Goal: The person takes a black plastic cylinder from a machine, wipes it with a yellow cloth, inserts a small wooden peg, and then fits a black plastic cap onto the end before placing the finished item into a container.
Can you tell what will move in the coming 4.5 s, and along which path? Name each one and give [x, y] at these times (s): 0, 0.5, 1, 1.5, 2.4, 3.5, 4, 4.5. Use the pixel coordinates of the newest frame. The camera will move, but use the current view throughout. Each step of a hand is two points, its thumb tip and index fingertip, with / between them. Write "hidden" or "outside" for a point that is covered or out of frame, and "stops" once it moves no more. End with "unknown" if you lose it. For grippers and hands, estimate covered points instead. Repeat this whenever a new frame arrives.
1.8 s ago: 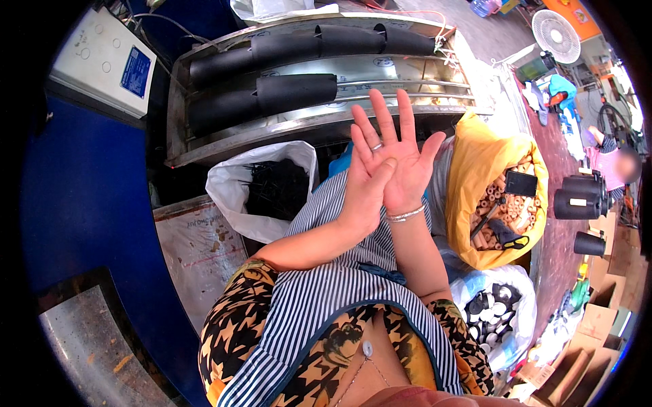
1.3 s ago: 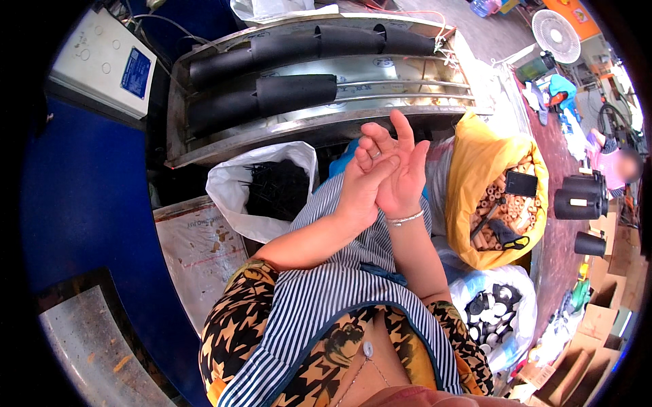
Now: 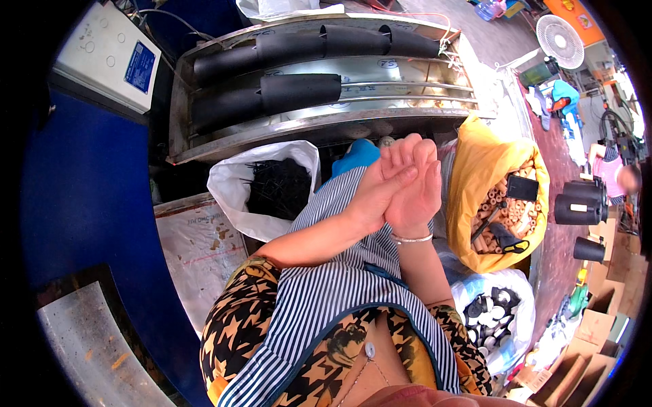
black plastic cylinder: hidden [171, 241] [210, 223] [216, 227] [210, 188] [270, 175] [295, 165] [392, 81]
left hand: [413, 175]/[412, 157] [360, 169]/[365, 163] [217, 225]/[212, 224] [207, 223]/[197, 218] [180, 203]/[189, 196] [244, 176]/[256, 171] [242, 167]/[256, 160] [342, 63]/[340, 63]
right hand: [456, 157]/[428, 151] [352, 163]/[350, 150] [344, 187]/[341, 180] [329, 198]/[333, 163] [301, 196]/[301, 173] [282, 213]/[269, 183] [312, 167]/[332, 138] [347, 187]/[353, 183]

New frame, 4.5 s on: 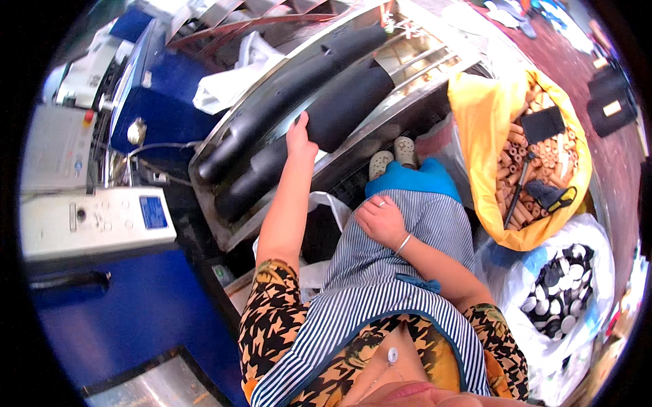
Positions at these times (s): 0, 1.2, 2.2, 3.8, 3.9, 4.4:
black plastic cylinder: [348, 104] [384, 82] stops
black plastic cylinder: [275, 159] [260, 144] [268, 143] [285, 187] [285, 186] [292, 182]
yellow and gray cloth: [551, 195] [551, 195] [551, 195] [285, 142] [276, 144] [310, 166]
left hand: [303, 111]/[305, 110] [242, 128]/[241, 110] [236, 134]/[225, 112] [291, 200]/[283, 191] [291, 200]/[283, 192] [294, 190]/[278, 164]
right hand: [358, 222]/[361, 216] [362, 216]/[368, 214] [364, 220]/[369, 217] [295, 170]/[299, 163] [291, 169]/[296, 163] [318, 149]/[315, 154]

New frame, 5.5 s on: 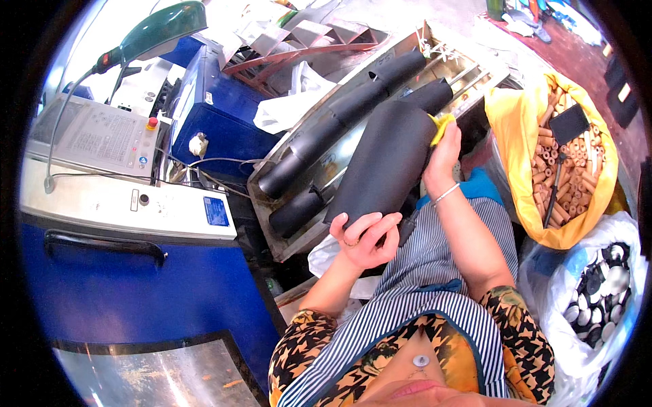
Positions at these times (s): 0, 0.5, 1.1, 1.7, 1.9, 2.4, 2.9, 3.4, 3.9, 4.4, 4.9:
black plastic cylinder: [382, 165] [408, 178] [420, 195] [459, 170] [432, 205] [449, 219] [452, 225] [459, 224] [460, 220] [463, 218] [477, 216]
yellow and gray cloth: [440, 128] [350, 158] [495, 181] [424, 238] [493, 143] [594, 216] [560, 196] stops
left hand: [389, 227]/[392, 236] [347, 200]/[359, 187] [354, 186]/[370, 189] [410, 219]/[424, 209] [403, 203]/[418, 203] [403, 213]/[397, 201] [376, 195]/[397, 218] [395, 199]/[412, 227] [407, 224]/[430, 213] [413, 229]/[434, 217] [414, 207]/[427, 199]
right hand: [449, 122]/[434, 117] [410, 147]/[378, 146] [502, 176]/[488, 176] [433, 269]/[427, 246] [482, 186]/[484, 160] [570, 185]/[575, 177] [547, 175]/[545, 164] [447, 249]/[449, 232] [448, 248]/[438, 240] [443, 252]/[441, 248] [426, 236]/[436, 224]

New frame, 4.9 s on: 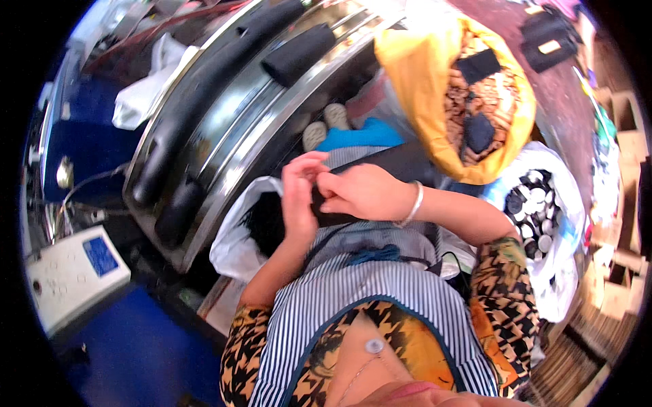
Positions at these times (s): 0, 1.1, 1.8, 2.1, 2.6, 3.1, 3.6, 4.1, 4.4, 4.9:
black plastic cylinder: [385, 173] [373, 180] [370, 182] [331, 165] [286, 134] [291, 129] [297, 125] [297, 126] [297, 119] [293, 117]
small wooden peg: hidden [332, 188] [323, 186] [273, 155] [279, 158] [283, 160] [287, 162] [290, 166] [290, 158] [290, 159]
small black plastic cap: hidden hidden hidden hidden [510, 161] [312, 147] [320, 140] [335, 124] [320, 128] [356, 120]
left hand: [304, 180]/[318, 164] [330, 201]/[324, 182] [325, 199]/[316, 181] [275, 174]/[276, 168] [272, 164]/[288, 160] [282, 157]/[297, 154] [293, 153]/[308, 149] [296, 153]/[308, 150] [299, 147]/[311, 143] [306, 149]/[313, 144]
right hand: [328, 209]/[336, 190] [464, 111]/[469, 111] [513, 188]/[520, 181] [517, 191]/[517, 188] [512, 173]/[519, 156] [331, 152]/[327, 124] [341, 154]/[305, 129] [328, 166]/[331, 114] [328, 170]/[308, 134] [355, 142]/[370, 135]

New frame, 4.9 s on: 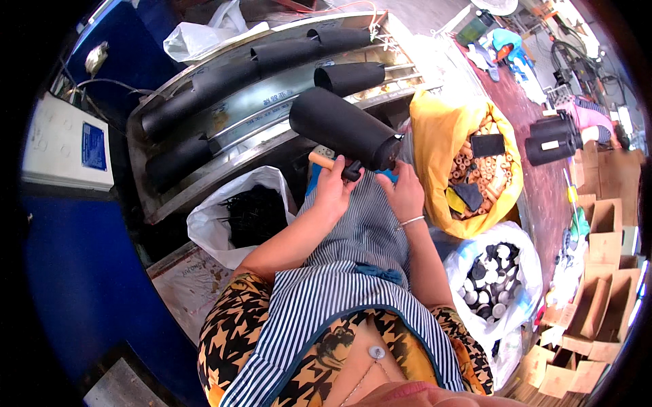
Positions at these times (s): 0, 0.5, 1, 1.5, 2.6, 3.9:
black plastic cylinder: [342, 127] [409, 154] [407, 215] [396, 212] [448, 215] [443, 197]
small wooden peg: [322, 161] [354, 149] [358, 180] [351, 176] [353, 160] [363, 136]
wide black plastic end cap: hidden hidden hidden hidden [458, 223] [462, 191]
left hand: [342, 158]/[346, 157] [361, 170]/[356, 153] [345, 191]/[356, 170] [340, 183]/[351, 166] [332, 165]/[329, 149] [345, 151]/[339, 146]
right hand: [386, 168]/[396, 169] [422, 223]/[410, 228] [374, 318]/[386, 316] [388, 331]/[396, 337] [462, 251]/[462, 216] [466, 205]/[452, 179]

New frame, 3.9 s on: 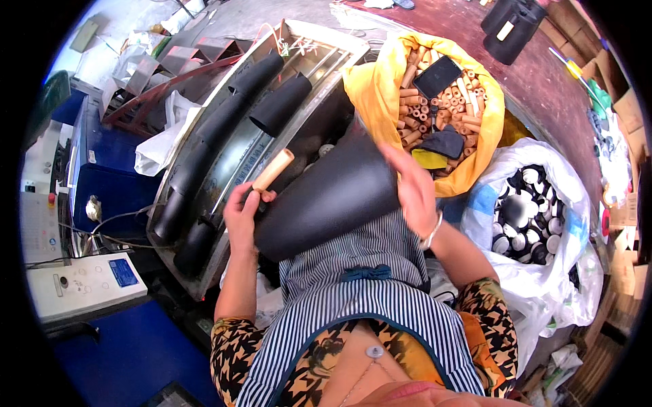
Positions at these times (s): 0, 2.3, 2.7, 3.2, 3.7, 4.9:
black plastic cylinder: [328, 198] [499, 27] stops
small wooden peg: [273, 170] [497, 28] stops
left hand: [261, 194]/[261, 190] [320, 186]/[312, 183] [322, 183]/[316, 181] [318, 181]/[312, 180] [324, 180]/[318, 179] [329, 178]/[323, 178]
right hand: [393, 177]/[372, 156] [482, 319]/[507, 285] [376, 320]/[374, 326] [327, 353]/[335, 343] [338, 331]/[354, 303] [382, 332]/[374, 324]

